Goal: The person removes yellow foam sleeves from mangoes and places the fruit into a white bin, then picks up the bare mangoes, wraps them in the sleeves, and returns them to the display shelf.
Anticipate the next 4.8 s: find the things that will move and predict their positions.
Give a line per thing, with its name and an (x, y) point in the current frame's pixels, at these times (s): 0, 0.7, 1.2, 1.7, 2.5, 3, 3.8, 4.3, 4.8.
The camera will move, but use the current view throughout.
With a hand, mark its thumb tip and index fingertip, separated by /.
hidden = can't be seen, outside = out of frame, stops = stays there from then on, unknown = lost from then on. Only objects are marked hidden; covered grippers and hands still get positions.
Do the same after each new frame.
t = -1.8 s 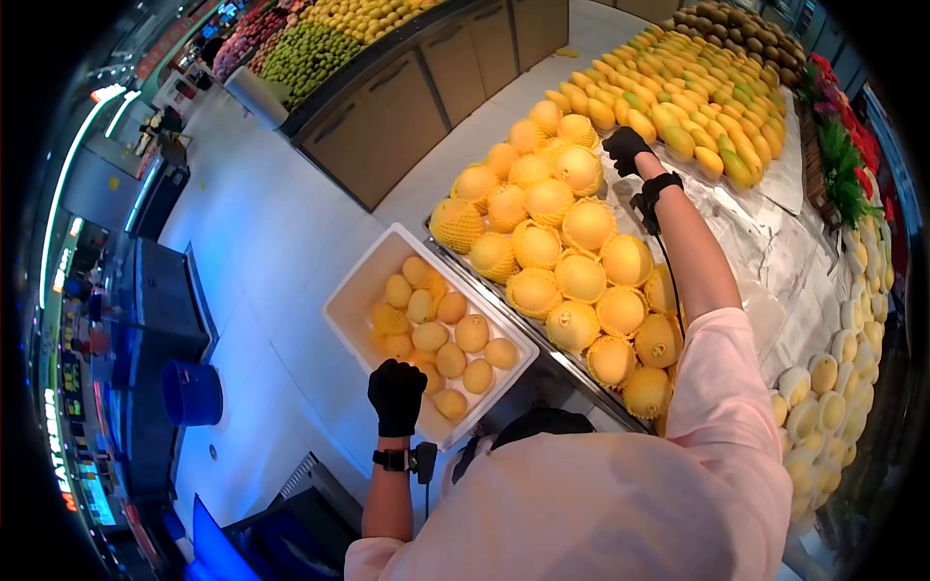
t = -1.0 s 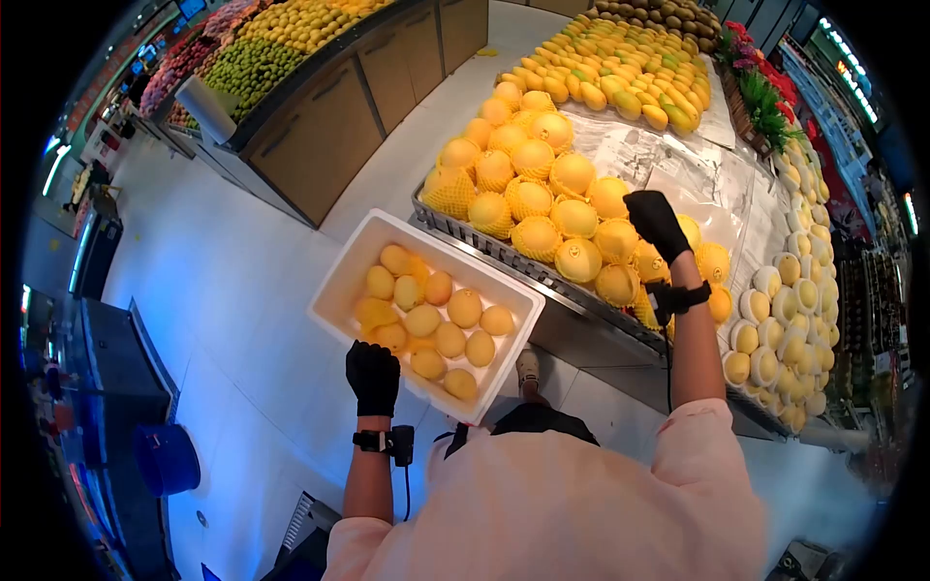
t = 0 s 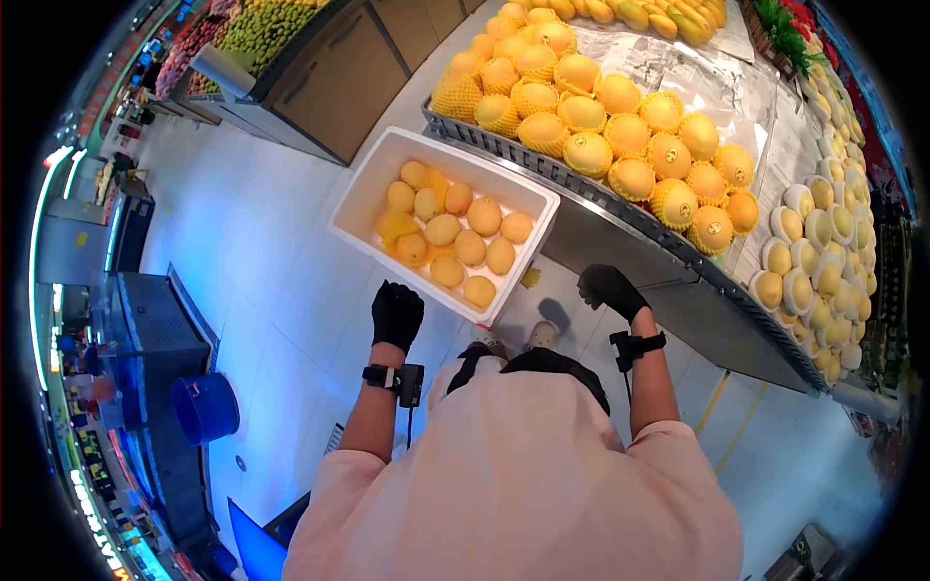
yellow foam net sleeve: (395, 227) (395, 227) (395, 227) (397, 220) (432, 212) (437, 208) (441, 201) (441, 235) (409, 224)
left hand: (390, 282)/(392, 304) (387, 257)/(388, 251) (391, 232)/(394, 220) (395, 222)/(393, 216) (408, 217)/(418, 212) (413, 221)/(418, 213) (412, 205)/(405, 188) (426, 231)/(420, 226) (395, 217)/(385, 208)
right hand: (587, 274)/(587, 288) (574, 284)/(569, 290) (514, 284)/(509, 287) (516, 260)/(511, 265) (447, 215)/(455, 214) (475, 216)/(481, 210) (462, 216)/(464, 214) (471, 222)/(476, 219) (481, 232)/(484, 231)

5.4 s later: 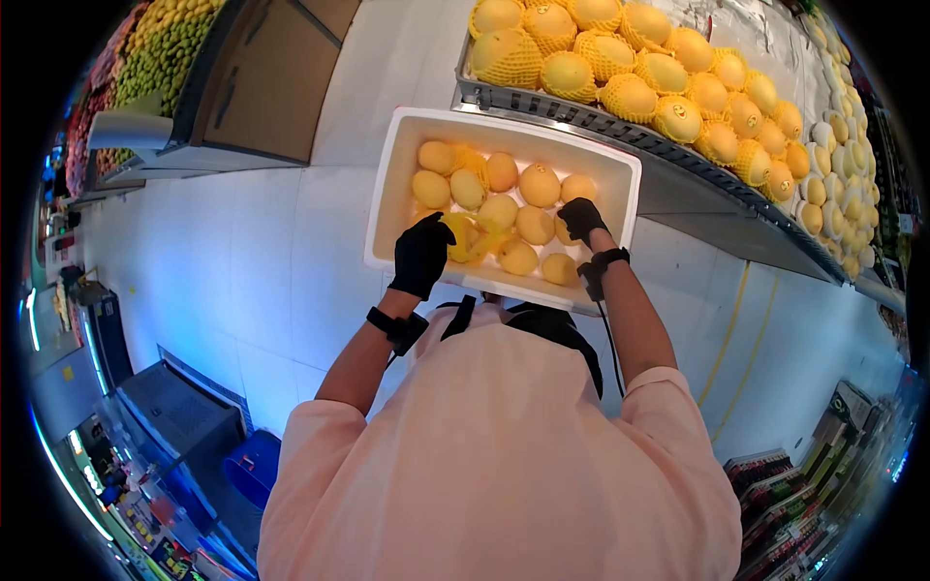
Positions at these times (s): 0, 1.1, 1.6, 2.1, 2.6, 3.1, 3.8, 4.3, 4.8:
yellow foam net sleeve: (462, 237) (438, 234) (442, 234) (446, 233) (455, 203) (537, 163) (603, 156) (641, 162) (587, 152)
golden yellow mango: (535, 224) (535, 224) (532, 224) (531, 224) (550, 212) (583, 202) (618, 193) (576, 189) (625, 214)
left hand: (443, 237)/(449, 231) (427, 247)/(416, 224) (428, 248)/(420, 223) (429, 248)/(423, 222) (441, 222)/(445, 209) (550, 219)/(537, 184) (629, 231)/(609, 187) (602, 246)/(601, 204) (576, 196)/(577, 165)
right hand: (558, 214)/(561, 219) (528, 223)/(540, 215) (521, 233)/(540, 218) (520, 237)/(544, 218) (546, 228)/(546, 208) (588, 230)/(590, 185) (653, 225)/(650, 193) (648, 238)/(640, 202) (661, 246)/(633, 196)

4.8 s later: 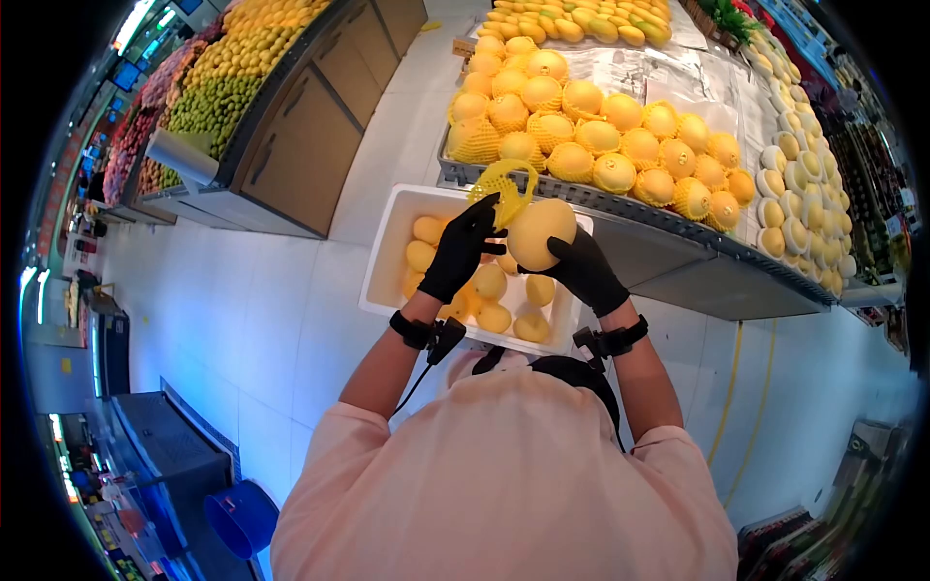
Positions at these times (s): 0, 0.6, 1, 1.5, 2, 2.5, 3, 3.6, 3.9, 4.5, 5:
yellow foam net sleeve: (501, 187) (493, 207) (501, 212) (492, 215) (511, 210) (518, 210) (507, 222) (488, 234) (500, 253) (500, 251) (493, 261)
golden yellow mango: (541, 234) (550, 233) (545, 221) (559, 225) (543, 224) (547, 212) (531, 220) (504, 220) (508, 228) (504, 226) (496, 232)
left hand: (492, 217)/(499, 200) (483, 225)/(478, 202) (508, 245)/(506, 207) (482, 243)/(474, 204) (518, 251)/(512, 207) (531, 251)/(525, 197) (519, 252)/(503, 195) (493, 247)/(485, 194) (506, 266)/(496, 207) (508, 267)/(488, 204) (474, 240)/(496, 224)
right hand: (556, 240)/(541, 216) (567, 238)/(545, 220) (555, 222)/(538, 212) (568, 236)/(553, 215) (552, 232)/(541, 212) (536, 229)/(547, 205) (533, 234)/(536, 212) (537, 244)/(546, 211) (511, 279)/(521, 207) (517, 275)/(521, 216) (520, 254)/(527, 238)

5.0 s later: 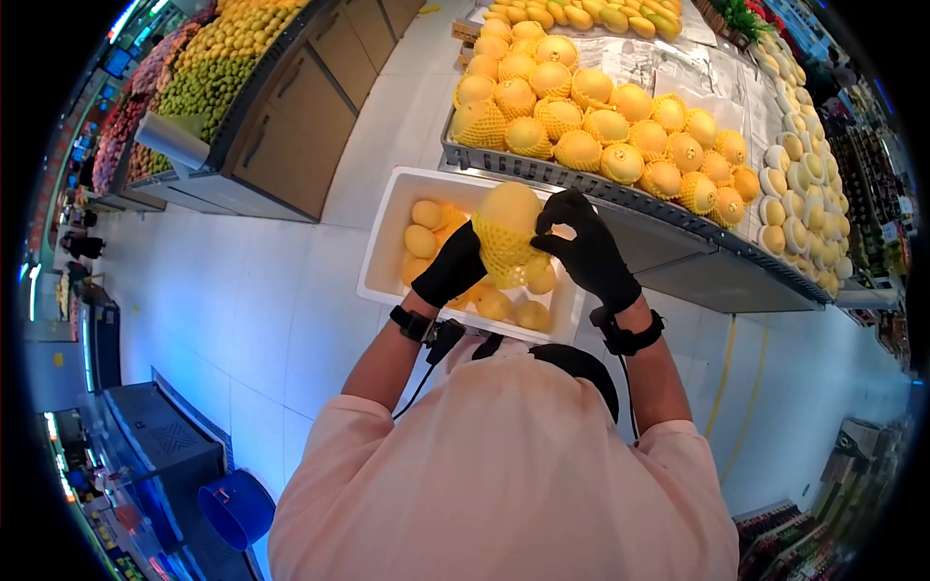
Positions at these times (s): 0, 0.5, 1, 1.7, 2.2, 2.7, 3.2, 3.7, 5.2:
yellow foam net sleeve: (507, 251) (507, 244) (507, 238) (563, 274) (683, 311) (659, 300) (624, 275) (593, 235) (552, 29)
golden yellow mango: (510, 221) (507, 221) (528, 223) (584, 272) (696, 312) (673, 301) (639, 274) (607, 233) (553, 26)
left hand: (488, 229)/(509, 212) (504, 257)/(501, 201) (514, 275)/(514, 186) (572, 296)/(573, 240) (668, 341)/(674, 276) (632, 277)/(645, 276) (600, 255)/(605, 264) (559, 224)/(577, 227) (555, 182)/(562, 180)
right hand: (537, 245)/(545, 229) (529, 244)/(548, 191) (517, 264)/(545, 203) (571, 322)/(615, 232) (691, 342)/(716, 286) (674, 332)/(696, 281) (638, 301)/(648, 248) (615, 260)/(609, 204) (556, 33)/(549, 20)

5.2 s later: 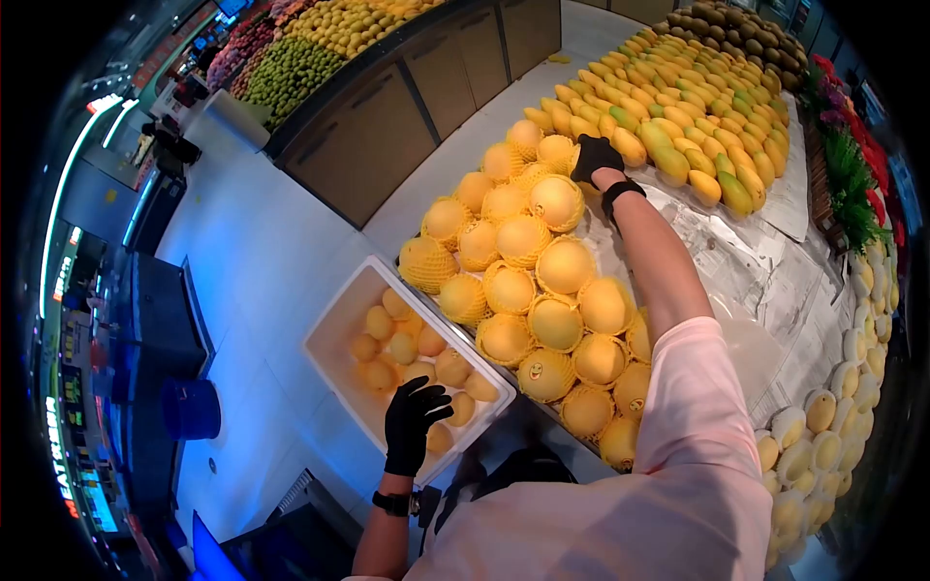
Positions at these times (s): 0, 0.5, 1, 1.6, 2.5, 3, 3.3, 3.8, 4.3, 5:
left hand: (400, 388)/(428, 380) (397, 386)/(424, 379) (394, 392)/(420, 384) (388, 398)/(414, 402) (365, 422)/(385, 434) (369, 409)/(389, 421) (369, 402)/(389, 413) (366, 404)/(375, 420) (331, 397)/(334, 416) (365, 422)/(362, 428)
right hand: (577, 169)/(580, 146) (561, 176)/(575, 146) (561, 167)/(577, 145) (585, 141)/(598, 149) (559, 156)/(589, 141) (559, 175)/(565, 153) (551, 163)/(576, 138) (590, 139)/(598, 146) (618, 191)/(622, 208) (506, 452)/(514, 452)

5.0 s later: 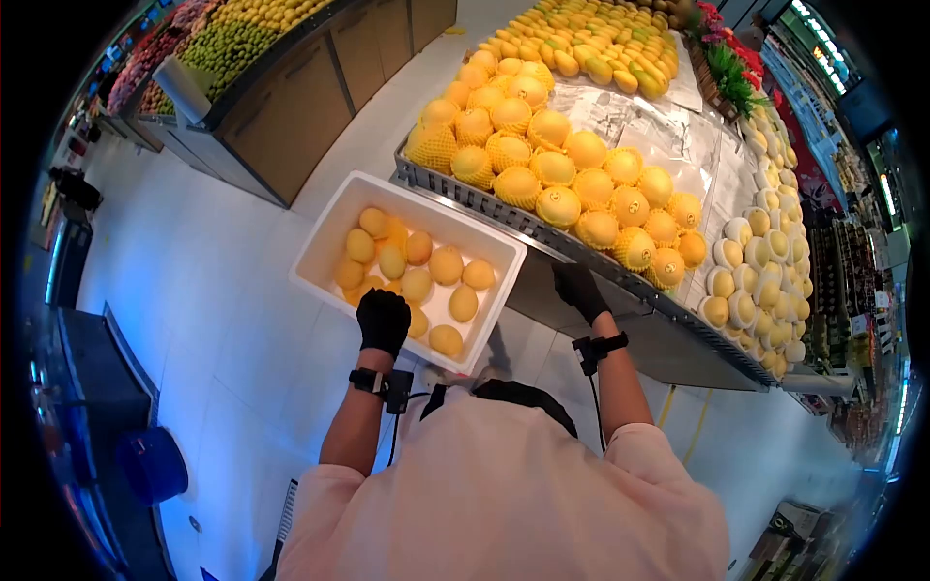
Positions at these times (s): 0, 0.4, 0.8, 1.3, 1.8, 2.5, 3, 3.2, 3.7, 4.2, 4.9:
pale greenish-yellow mango: (391, 260) (391, 260) (391, 260) (391, 260) (391, 260) (391, 260) (395, 262) (393, 259) (391, 244) (383, 245) (421, 257)
left hand: (402, 304)/(399, 313) (392, 326)/(393, 339) (375, 315)/(375, 317) (364, 282)/(368, 277) (363, 270)/(363, 273) (389, 251)/(384, 260) (407, 267)/(401, 261) (405, 265)/(397, 264) (386, 241)/(399, 238) (361, 236)/(397, 230) (374, 222)/(387, 232)
right hand: (552, 279)/(557, 279) (552, 319)/(547, 326) (538, 330)/(536, 344) (499, 335)/(494, 339) (478, 337)/(474, 343) (484, 340)/(479, 343) (492, 351)/(485, 353) (490, 350)/(485, 352) (465, 311)/(462, 311) (420, 260)/(421, 255) (400, 270)/(420, 252)

